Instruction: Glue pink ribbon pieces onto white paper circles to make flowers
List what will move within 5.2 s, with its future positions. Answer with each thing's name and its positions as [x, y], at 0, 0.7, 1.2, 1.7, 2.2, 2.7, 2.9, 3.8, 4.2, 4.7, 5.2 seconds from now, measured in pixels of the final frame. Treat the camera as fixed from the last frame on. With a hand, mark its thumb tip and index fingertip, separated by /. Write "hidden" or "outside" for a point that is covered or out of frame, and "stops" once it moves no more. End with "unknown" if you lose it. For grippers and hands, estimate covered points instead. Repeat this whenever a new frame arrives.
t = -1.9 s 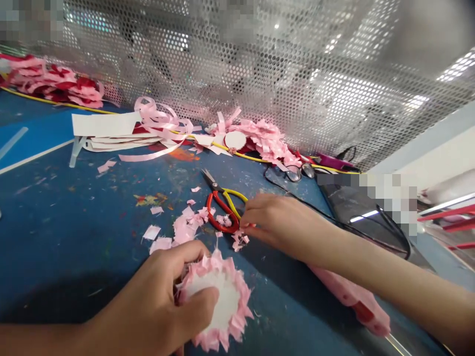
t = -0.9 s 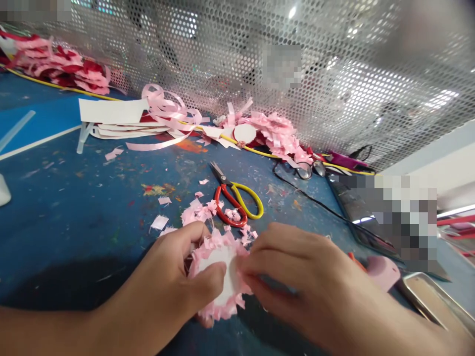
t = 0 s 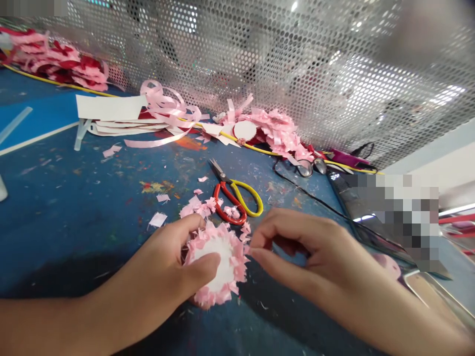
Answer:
pink ribbon flower on white paper circle: [215, 263] [212, 259] [209, 255] [209, 256] [209, 263] [211, 256] [210, 255] [209, 258] [208, 261] stops
left hand: [221, 255]/[215, 252] [217, 250]/[214, 234] [217, 248]/[212, 223] [218, 247]/[215, 232] [214, 254]/[213, 251] [221, 250]/[213, 218] [220, 249]/[215, 224] [213, 255]/[212, 247] stops
right hand: [254, 243]/[256, 258] [266, 216]/[269, 224] [249, 234]/[240, 239] [238, 242]/[234, 248] [231, 243]/[227, 256] [250, 227]/[247, 229] [255, 222]/[252, 229] [239, 241]/[243, 252] [231, 248]/[228, 258] [244, 248]/[238, 255] [238, 248]/[231, 249]

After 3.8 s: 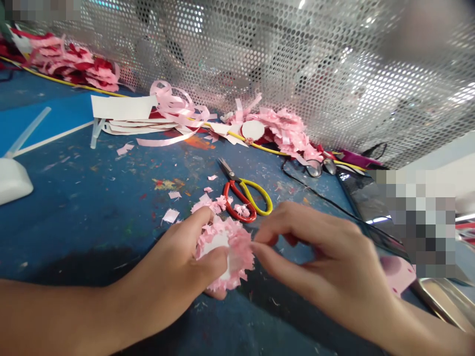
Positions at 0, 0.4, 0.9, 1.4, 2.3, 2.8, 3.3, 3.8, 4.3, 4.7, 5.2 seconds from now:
pink ribbon flower on white paper circle: [224, 254] [222, 256] [225, 256] [226, 257] [226, 264] [227, 257] [225, 250] [222, 241] [223, 249] [227, 255] [224, 254]
left hand: [228, 251]/[227, 243] [229, 252]/[227, 246] [230, 256]/[231, 242] [237, 254]/[230, 245] [237, 260]/[232, 258] [243, 267]/[240, 229] [239, 256]/[230, 233] [236, 248]/[226, 226] [236, 249]/[232, 235] [240, 262]/[231, 241] [240, 261]/[229, 216]
right hand: [255, 238]/[260, 248] [246, 245]/[243, 254] [259, 245]/[254, 251] [254, 245]/[247, 246] [250, 233]/[255, 234] [261, 239]/[241, 211] [278, 241]/[265, 239] [257, 252]/[252, 259] [248, 248]/[250, 233] [248, 261]/[250, 231] outside

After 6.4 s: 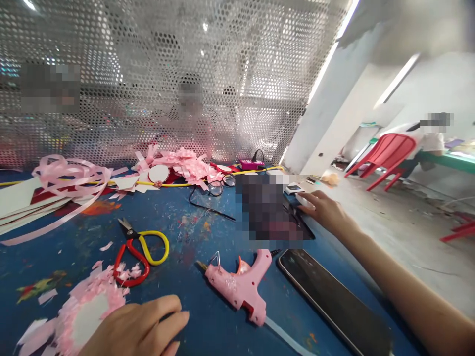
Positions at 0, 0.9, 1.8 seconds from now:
left hand: [169, 325]/[184, 314] [169, 317]/[184, 319] [172, 312]/[184, 319]
right hand: [300, 205]/[299, 197] [298, 205]/[301, 197] [289, 207]/[280, 204]

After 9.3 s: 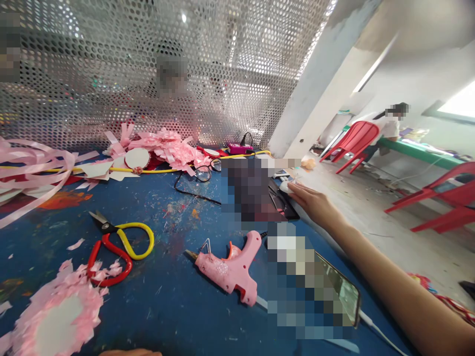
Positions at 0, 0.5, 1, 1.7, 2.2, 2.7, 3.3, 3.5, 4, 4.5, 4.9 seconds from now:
small white earbud case: [286, 187] [288, 187] [293, 165] [271, 173] [263, 163] [275, 167] [274, 170] [272, 171] [273, 171] stops
right hand: [287, 196]/[285, 187] [289, 194]/[291, 188] [292, 168]/[293, 163] [277, 178]/[276, 172] [284, 177]/[285, 171] [282, 177]/[282, 172] [280, 180]/[280, 176] [279, 180]/[279, 177] [279, 179]/[279, 177] [285, 176]/[284, 175] [288, 174]/[288, 175]

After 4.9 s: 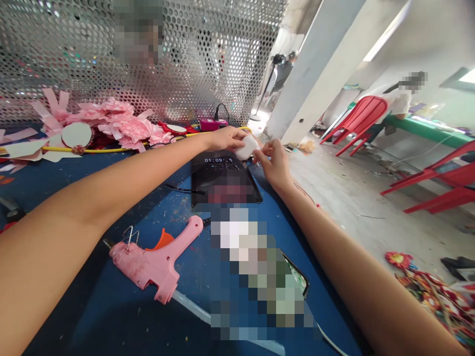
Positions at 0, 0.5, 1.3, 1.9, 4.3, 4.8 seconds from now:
small white earbud case: [246, 147] [248, 150] [250, 162] [249, 168] stops
left hand: [246, 148]/[255, 147] [244, 153]/[254, 150] [248, 161]/[245, 158] [188, 195]/[182, 203] unknown
right hand: [254, 148]/[256, 149] [269, 141]/[270, 142] [268, 148]/[273, 146] [258, 150]/[262, 148] [224, 215]/[237, 219] [173, 202]/[211, 206]

